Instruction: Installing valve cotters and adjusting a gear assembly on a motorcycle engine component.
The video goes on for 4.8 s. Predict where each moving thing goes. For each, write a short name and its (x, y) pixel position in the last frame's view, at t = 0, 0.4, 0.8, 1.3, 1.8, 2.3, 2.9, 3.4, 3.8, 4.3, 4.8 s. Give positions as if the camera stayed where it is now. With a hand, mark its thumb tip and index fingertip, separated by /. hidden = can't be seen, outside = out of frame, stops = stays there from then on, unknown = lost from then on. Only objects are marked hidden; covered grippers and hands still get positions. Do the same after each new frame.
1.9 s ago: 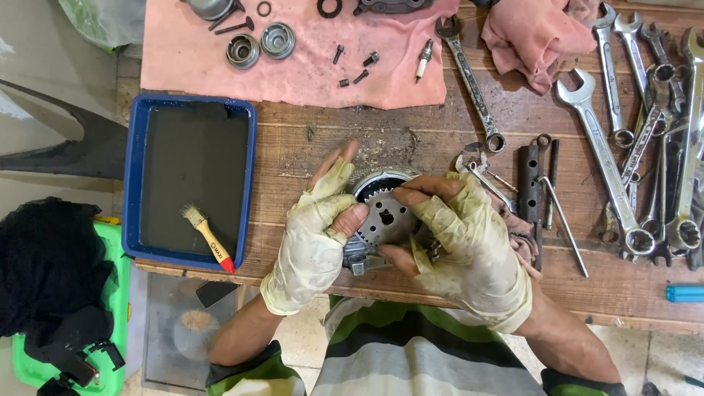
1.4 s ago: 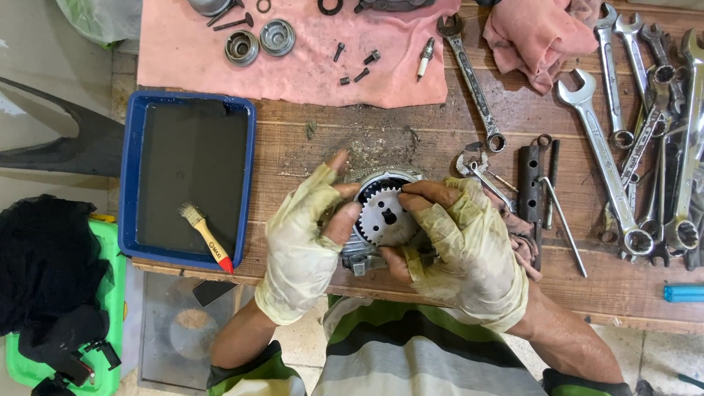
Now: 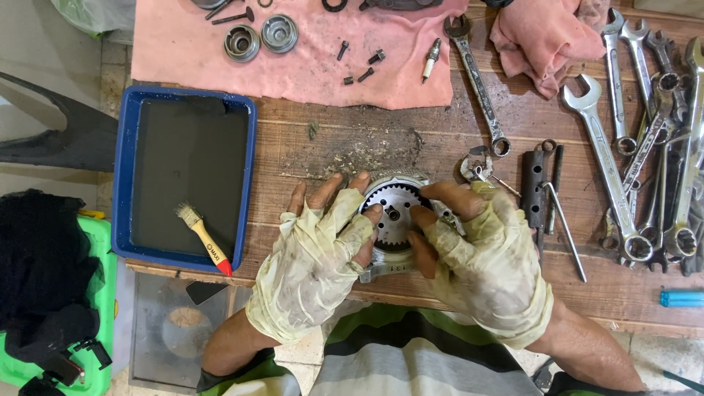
thin metal pick: (506, 185) (506, 185) (506, 185) (506, 185) (486, 196) (457, 211) (420, 209) (420, 212) (416, 217) (408, 215) (423, 211)
left hand: (369, 234)/(382, 208) (368, 233)/(380, 208) (367, 232)/(380, 207) (369, 232)/(382, 206) (367, 229)/(379, 207) (367, 232)/(380, 205) (366, 230)/(378, 209) (380, 230)/(378, 210) stops
right hand: (414, 227)/(420, 212) (478, 211)/(480, 195) (553, 206)/(545, 193) (518, 197)/(526, 183) (501, 177)/(535, 165) (480, 259)/(488, 210) (464, 213)/(443, 201) (454, 214)/(431, 201) (429, 224)/(429, 212) (425, 223)/(429, 207) (443, 215)/(442, 209)

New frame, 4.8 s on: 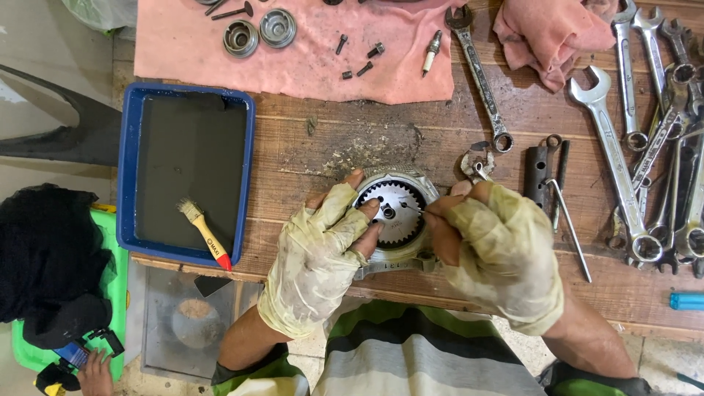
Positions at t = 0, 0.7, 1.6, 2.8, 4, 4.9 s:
left hand: (377, 224)/(376, 206) (376, 226)/(381, 198) (378, 225)/(384, 197) (380, 227)/(380, 188) (387, 223)/(388, 188) (390, 225)/(390, 188)
right hand: (436, 214)/(435, 208) (439, 231)/(456, 212) (428, 224)/(433, 216) (439, 225)/(439, 216) (431, 240)/(439, 220) (497, 193)/(482, 212)

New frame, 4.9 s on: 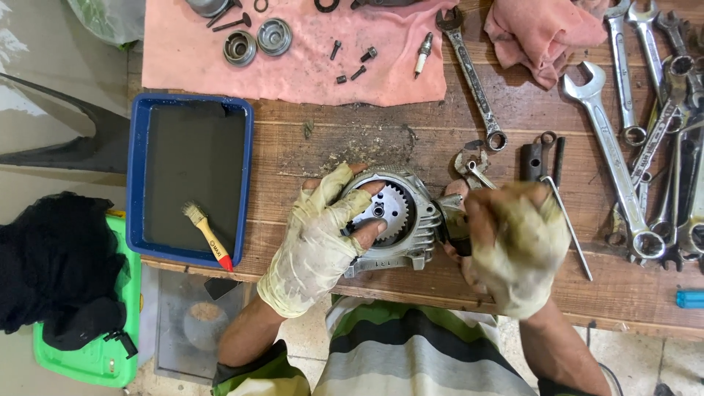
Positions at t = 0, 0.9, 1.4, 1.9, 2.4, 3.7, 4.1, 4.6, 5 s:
dark steel combination wrench: (472, 79) (472, 79) (473, 73) (530, 84) (463, 269) (436, 293) (446, 281) (437, 293) (460, 294)
left hand: (380, 224)/(378, 186) (376, 226)/(379, 183) (380, 227)/(384, 182) (377, 228)/(378, 183) (374, 228)/(379, 187) (362, 223)/(382, 187) (355, 223)/(336, 151) (355, 228)/(357, 164) (353, 228)/(358, 166)
right hand: (482, 189)/(465, 208) (528, 154)/(549, 142) (480, 103)/(483, 100) (500, 124)/(504, 126) (405, 235)/(407, 227) (405, 261)/(400, 251) (398, 240)/(393, 235) (386, 241)/(382, 234) (404, 243)/(399, 239)

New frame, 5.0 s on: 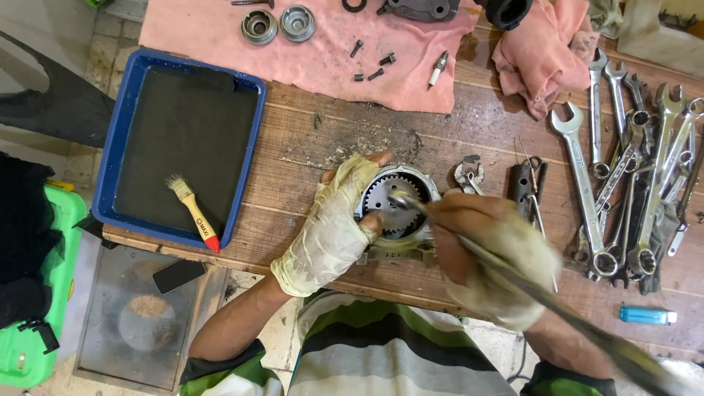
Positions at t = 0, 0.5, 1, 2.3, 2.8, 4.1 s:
dark steel combination wrench: (506, 275) (484, 278) (497, 278) (474, 265) (503, 263) (572, 234)
left hand: (370, 218)/(387, 157) (373, 217)/(388, 161) (372, 214)/(389, 162) (382, 207)/(385, 159) (390, 209)/(389, 159) (374, 205)/(390, 162)
right hand: (436, 231)/(432, 228) (450, 247)/(440, 238) (445, 238)/(439, 232) (420, 229)/(414, 221) (425, 227)/(424, 214) (510, 222)/(517, 233)

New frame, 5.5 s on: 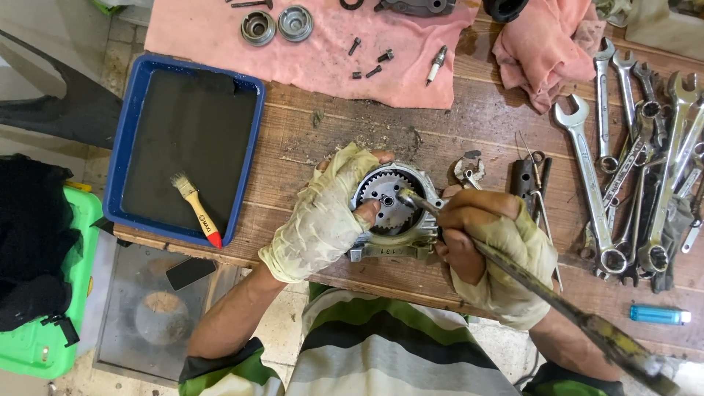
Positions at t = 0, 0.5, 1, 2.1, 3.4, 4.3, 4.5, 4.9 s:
dark steel combination wrench: (512, 272) (514, 250) (539, 256) (520, 257) (464, 255) (535, 265) (550, 254) (545, 254)
left hand: (370, 210)/(390, 158) (375, 197)/(391, 158) (363, 203)/(390, 159) (388, 188)/(393, 151) (393, 214)/(393, 159) (374, 204)/(395, 149) (385, 218)/(395, 151) (413, 228)/(388, 142)
right hand: (448, 226)/(445, 214) (455, 217)/(463, 213) (490, 225)/(475, 218) (459, 221)/(452, 215) (419, 223)/(416, 215) (478, 227)/(469, 225) (496, 222)/(483, 222) (482, 222)/(481, 222)

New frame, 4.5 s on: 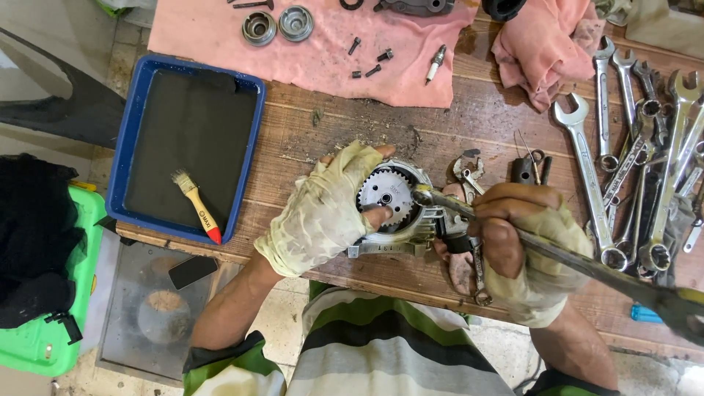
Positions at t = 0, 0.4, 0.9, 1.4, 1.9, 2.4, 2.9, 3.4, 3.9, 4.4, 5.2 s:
dark steel combination wrench: (544, 249) (540, 249) (579, 228) (530, 162) (560, 165) (492, 234) (483, 233) (500, 117) (478, 146) (488, 136) (485, 141)
left hand: (383, 215)/(392, 149) (410, 225)/(385, 140) (383, 216)/(397, 148) (387, 217)/(406, 139) (382, 193)/(395, 138) (381, 186)/(393, 150) (380, 187)/(394, 153) (381, 186)/(394, 142) (392, 212)/(408, 145) (404, 216)/(403, 150) (415, 217)/(398, 158)
right hand: (491, 217)/(479, 218) (477, 217)/(477, 217) (539, 207)/(538, 212) (516, 169)/(531, 204) (543, 177)/(549, 188) (432, 206)/(435, 199) (429, 202)/(433, 190) (483, 144)/(491, 133) (482, 165)/(483, 152) (471, 142)/(494, 137) (470, 147)/(484, 142)

